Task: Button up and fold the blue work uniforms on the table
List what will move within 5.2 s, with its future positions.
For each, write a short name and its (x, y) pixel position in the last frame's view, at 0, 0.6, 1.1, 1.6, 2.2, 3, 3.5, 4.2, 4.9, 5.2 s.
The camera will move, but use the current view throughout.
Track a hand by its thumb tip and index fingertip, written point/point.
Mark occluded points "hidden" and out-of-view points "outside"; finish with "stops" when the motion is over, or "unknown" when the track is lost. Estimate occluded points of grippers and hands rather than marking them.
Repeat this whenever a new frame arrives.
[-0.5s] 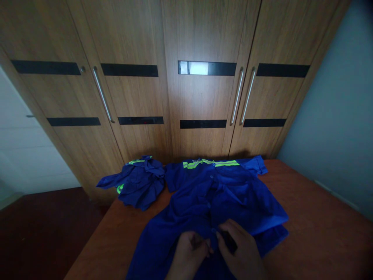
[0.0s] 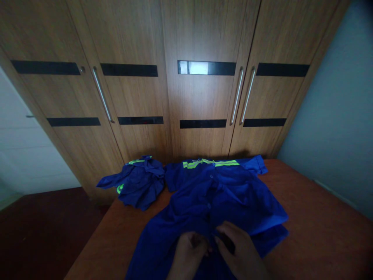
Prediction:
blue button-front work uniform with neon stripes: (210, 210) (210, 211) (210, 211) (210, 213) (212, 216) (215, 216) (212, 215) (216, 215) (221, 215) (222, 216)
left hand: (209, 242)/(210, 250) (212, 235)/(212, 244) (212, 242)/(213, 251) (212, 271)/outside (206, 219)/(209, 215) (212, 213)/(212, 213) (208, 214)/(210, 216) (213, 208)/(209, 208) (216, 215)/(217, 214) (217, 216)/(218, 215)
right hand: (218, 237)/(214, 239) (220, 236)/(214, 234) (221, 246)/(214, 245) (218, 225)/(219, 233) (224, 220)/(217, 209) (234, 226)/(225, 220) (220, 227)/(213, 218) (228, 231)/(218, 224) (228, 215)/(224, 210) (227, 214)/(224, 213)

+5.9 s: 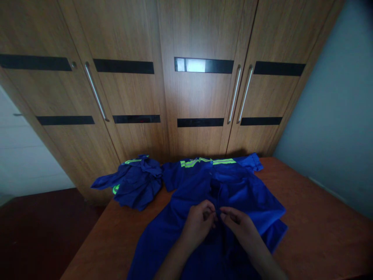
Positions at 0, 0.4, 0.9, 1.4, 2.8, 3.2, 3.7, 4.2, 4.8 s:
left hand: (214, 215)/(216, 214) (216, 212)/(216, 213) (215, 208)/(212, 210) (213, 213)/(214, 212) (214, 194)/(214, 190) (209, 194)/(207, 191) (206, 182)/(205, 184) (208, 187)/(207, 188) (205, 187)/(206, 189)
right hand: (220, 214)/(217, 212) (218, 223)/(213, 212) (219, 216)/(213, 211) (219, 211)/(217, 214) (226, 192)/(224, 193) (221, 186)/(219, 189) (219, 179)/(218, 180) (214, 185)/(212, 184) (215, 186)/(213, 184)

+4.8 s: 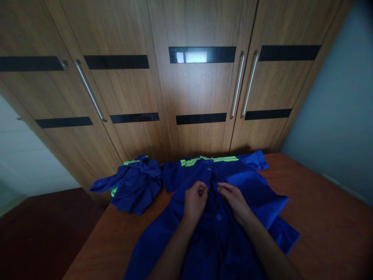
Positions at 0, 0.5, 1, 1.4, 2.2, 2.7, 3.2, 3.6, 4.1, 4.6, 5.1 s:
left hand: (207, 189)/(208, 190) (209, 190)/(211, 191) (208, 192)/(212, 193) (208, 193)/(212, 194) (215, 193)/(214, 192) (211, 190)/(211, 191) (210, 194)/(213, 193) (209, 197)/(211, 198) (208, 182)/(211, 180) (197, 184)/(200, 177) (205, 182)/(206, 183)
right hand: (217, 187)/(215, 185) (215, 187)/(214, 186) (215, 192)/(213, 190) (211, 196)/(211, 191) (216, 194)/(212, 191) (214, 190)/(216, 191) (216, 189)/(214, 194) (221, 193)/(221, 195) (214, 185)/(212, 183) (218, 178)/(214, 177) (214, 184)/(212, 183)

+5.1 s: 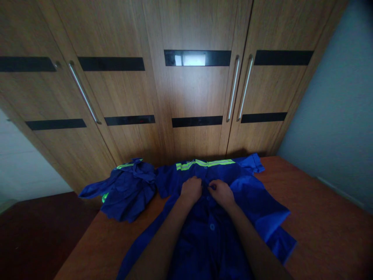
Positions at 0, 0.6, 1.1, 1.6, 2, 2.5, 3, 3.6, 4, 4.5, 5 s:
left hand: (200, 186)/(202, 187) (195, 168)/(195, 172) (206, 176)/(204, 176) (204, 178)/(206, 178) (203, 182)/(208, 183) (202, 182)/(206, 181) (208, 182)/(207, 183) (205, 182)/(204, 183) (205, 183)/(204, 184) (206, 193)/(210, 195) (203, 193)/(207, 196)
right hand: (210, 188)/(208, 187) (217, 174)/(214, 173) (216, 174)/(214, 170) (209, 178)/(209, 175) (205, 183)/(207, 179) (209, 179)/(205, 179) (209, 184)/(208, 181) (209, 179)/(208, 181) (209, 178)/(210, 186) (210, 185)/(211, 186) (211, 178)/(211, 180)

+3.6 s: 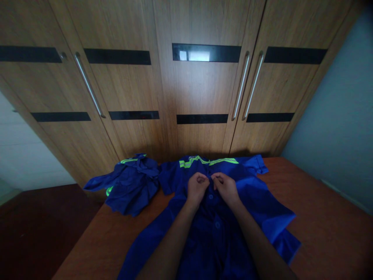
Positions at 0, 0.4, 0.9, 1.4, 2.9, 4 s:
left hand: (209, 180)/(208, 180) (208, 181)/(208, 182) (209, 190)/(213, 193) (206, 191)/(210, 193) (210, 174)/(210, 172) (204, 170)/(202, 174)
right hand: (213, 176)/(211, 179) (213, 176)/(213, 184) (213, 183)/(214, 184) (214, 176)/(214, 178) (221, 168)/(218, 173) (229, 167)/(224, 167)

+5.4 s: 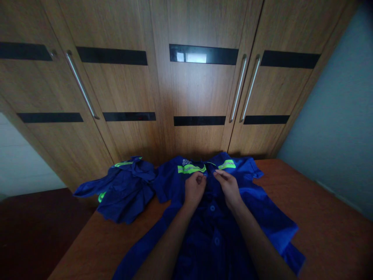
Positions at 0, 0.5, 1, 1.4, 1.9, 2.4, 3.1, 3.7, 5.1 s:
right hand: (213, 172)/(213, 171) (210, 178)/(209, 174) (207, 183)/(208, 177) (209, 183)/(210, 176) (206, 179)/(210, 177) (208, 178)/(209, 179) (213, 175)/(212, 173) (209, 179)/(210, 176) (212, 178)/(209, 178)

